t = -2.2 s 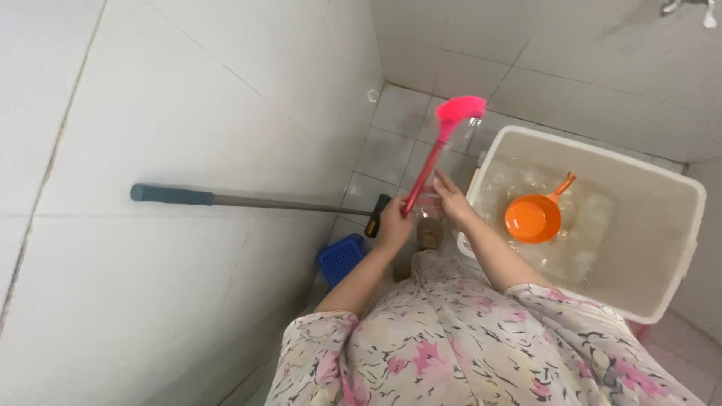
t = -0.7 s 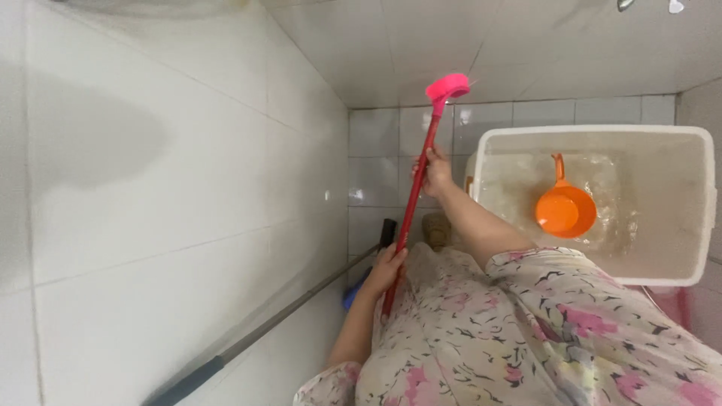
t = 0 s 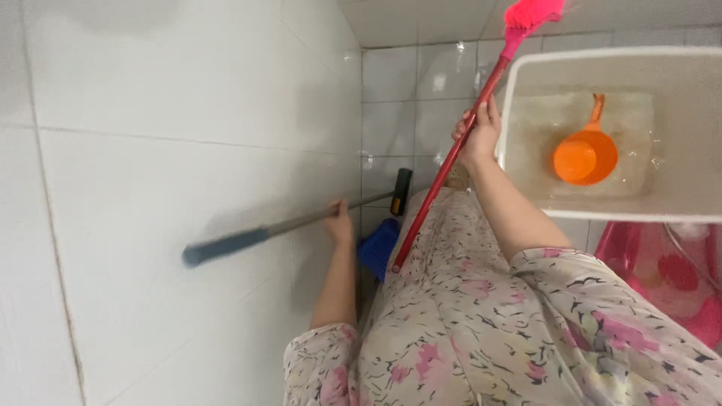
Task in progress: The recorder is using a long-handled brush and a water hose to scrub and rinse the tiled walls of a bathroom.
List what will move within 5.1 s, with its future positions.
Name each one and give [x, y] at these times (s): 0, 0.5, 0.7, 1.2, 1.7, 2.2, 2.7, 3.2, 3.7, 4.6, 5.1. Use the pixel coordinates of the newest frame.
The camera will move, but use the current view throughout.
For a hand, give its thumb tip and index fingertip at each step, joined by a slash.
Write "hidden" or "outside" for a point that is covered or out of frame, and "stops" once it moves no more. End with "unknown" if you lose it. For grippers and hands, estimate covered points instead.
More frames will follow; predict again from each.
pink brush with red handle: [466, 133] [502, 138] [506, 133] [548, 140] [586, 164] [579, 169] [590, 181] [594, 147] [488, 116] [438, 132] [442, 113]
dark floor brush with grey pole: [316, 217] [327, 108] [318, 97] [464, 11] [599, 10] [642, 65] [620, 65] stops
left hand: [343, 201]/[343, 201] [350, 119]/[337, 111] [346, 107]/[337, 104] [489, 34]/[479, 13] [644, 30]/[636, 5] [710, 65]/[695, 60] [699, 33]/[656, 27] [473, 158]/[466, 157] [403, 217]/[408, 218] [366, 230]/[360, 225] [410, 147]/[413, 149]
right hand: [487, 101]/[491, 89] [525, 109]/[527, 99] [527, 109]/[531, 98] [567, 129]/[569, 121] [610, 154]/[615, 145] [591, 165]/[591, 155] [602, 177]/[602, 169] [608, 139]/[613, 129] [497, 100]/[502, 87] [455, 98]/[462, 92] [465, 84]/[469, 80]

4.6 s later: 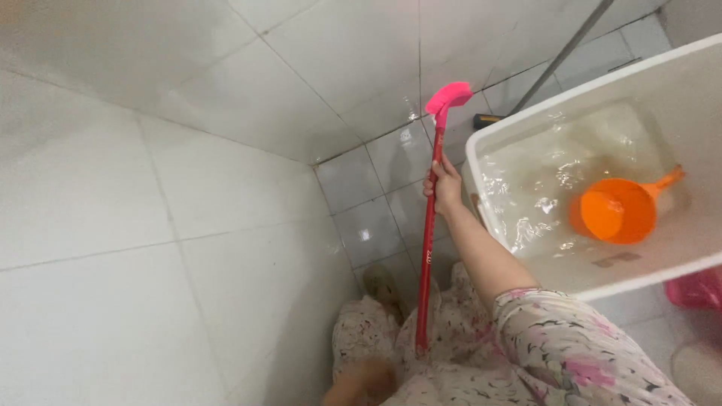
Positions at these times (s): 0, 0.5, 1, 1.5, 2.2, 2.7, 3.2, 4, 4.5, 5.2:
pink brush with red handle: [431, 203] [426, 173] [425, 173] [422, 183] [411, 157] [388, 202] [375, 210] [356, 192] [375, 199] [385, 198]
left hand: [402, 364]/[393, 354] [409, 223]/[413, 221] [418, 213]/[425, 224] [416, 204]/[418, 219] [398, 223]/[402, 240] [382, 246]/[389, 261] [373, 251]/[380, 267] [365, 254]/[378, 268] [374, 259]/[379, 278] [386, 264]/[392, 284]
right hand: [432, 163]/[436, 150] [435, 136]/[438, 128] [432, 120]/[432, 117] [439, 118]/[437, 115] [419, 125]/[431, 108] [386, 157]/[397, 140] [371, 165]/[376, 154] [348, 171]/[353, 154] [403, 246]/[402, 242] [416, 232]/[430, 228]

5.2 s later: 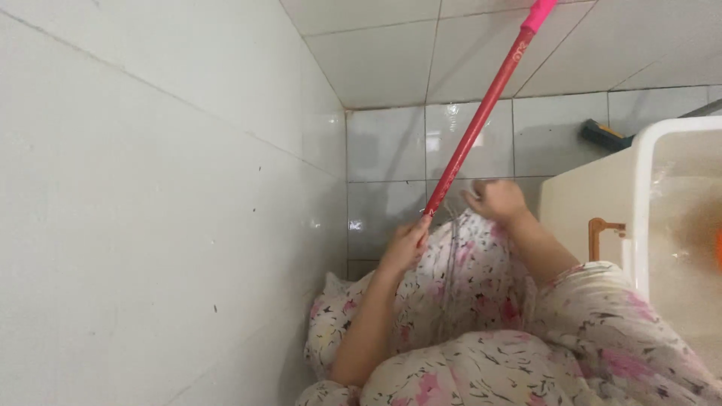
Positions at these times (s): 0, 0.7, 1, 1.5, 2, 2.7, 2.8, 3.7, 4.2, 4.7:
pink brush with red handle: [474, 127] [464, 102] [418, 135] [460, 65] [583, 58] [502, 83] [516, 54] [465, 116] [485, 94] [498, 96]
left hand: [424, 216]/[417, 244] [418, 183]/[416, 214] [400, 183]/[400, 198] [425, 160]/[429, 190] [529, 179]/[543, 201] outside outside [371, 14]/[396, 33] outside/[432, 13] outside
right hand: [462, 194]/[479, 197] [500, 19]/[502, 12] [449, 44]/[443, 46] outside [601, 8]/outside [526, 148]/[527, 103] [556, 155]/[550, 113] [498, 163]/[492, 138] [521, 149]/[518, 136] [541, 174]/[540, 155]

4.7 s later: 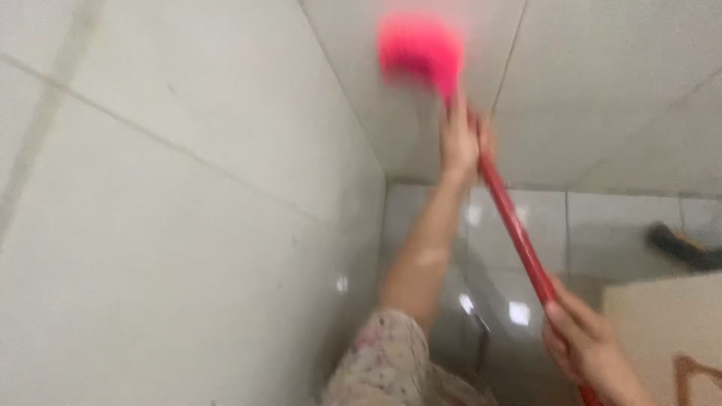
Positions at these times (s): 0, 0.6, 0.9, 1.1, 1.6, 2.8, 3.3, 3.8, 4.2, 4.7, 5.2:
pink brush with red handle: [503, 205] [522, 208] [501, 264] [526, 216] [517, 209] [440, 266] [466, 272] [435, 266] [525, 300] [430, 246] [376, 232]
left hand: [456, 88]/[477, 116] [476, 120]/[471, 110] [481, 192]/[482, 195] [506, 142]/[508, 147] [485, 129]/[485, 136] [408, 216]/[413, 221] [447, 227]/[448, 229] [417, 234]/[410, 236] [523, 261]/[503, 257] [413, 259]/[410, 267] [359, 285]/[352, 293]
right hand: [547, 292]/[548, 271] [557, 288]/[555, 265] [519, 308]/[523, 295] [544, 300]/[543, 272] [541, 292]/[542, 268] [454, 280]/[451, 268] [475, 282]/[471, 276] [438, 268]/[433, 268] [525, 307]/[521, 300] [430, 252]/[411, 262] [395, 203]/[389, 206]

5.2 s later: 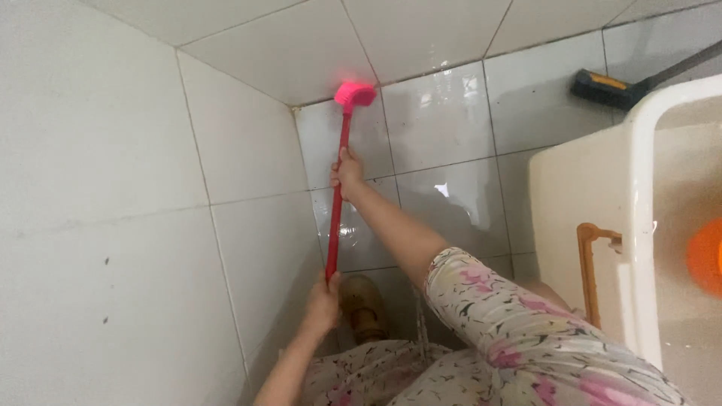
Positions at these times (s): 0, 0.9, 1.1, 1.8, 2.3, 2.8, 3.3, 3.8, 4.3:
pink brush with red handle: [337, 197] [433, 170] [511, 132] [546, 105] [495, 111] [576, 85] [629, 66] [578, 90] [481, 127]
left hand: [342, 273]/[340, 279] [424, 249]/[423, 261] [475, 203]/[463, 217] [499, 215]/[486, 224] [481, 208]/[474, 215] [490, 215]/[477, 220] [524, 195]/[504, 200] [514, 198]/[496, 203] [467, 222]/[466, 228]
right hand: [346, 146]/[341, 153] [441, 121]/[443, 117] [527, 86]/[524, 86] [570, 44]/[579, 37] [499, 61]/[504, 54] [566, 58]/[587, 39] [655, 2]/outside [589, 46]/[587, 47] [483, 85]/[487, 82]

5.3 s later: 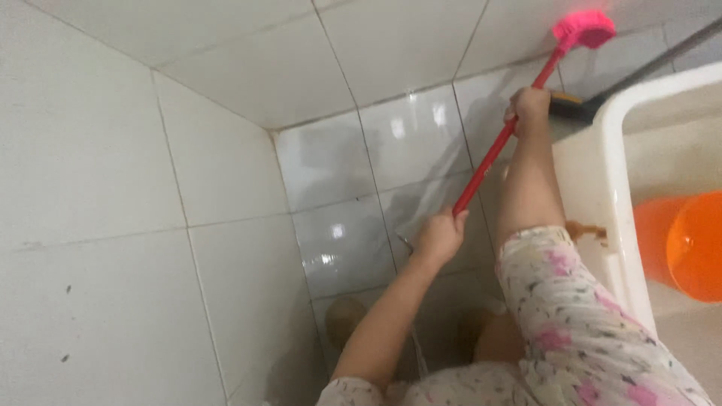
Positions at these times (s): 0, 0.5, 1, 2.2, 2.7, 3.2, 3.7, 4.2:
pink brush with red handle: [510, 126] [509, 116] [445, 162] [413, 171] [411, 178] [407, 159] [422, 162] [393, 157]
left hand: [464, 211]/[451, 219] [438, 247]/[433, 252] [427, 251]/[423, 259] [393, 270]/[392, 275] [392, 270]/[388, 278] [401, 273]/[405, 276] [431, 281]/[438, 300] [388, 209]/[404, 195]
right hand: [514, 96]/[514, 97] [507, 92]/[518, 78] [445, 128]/[445, 126] [407, 130]/[417, 128] [408, 137]/[416, 140] [396, 125]/[406, 124] [400, 138]/[402, 142] [366, 157]/[367, 136]

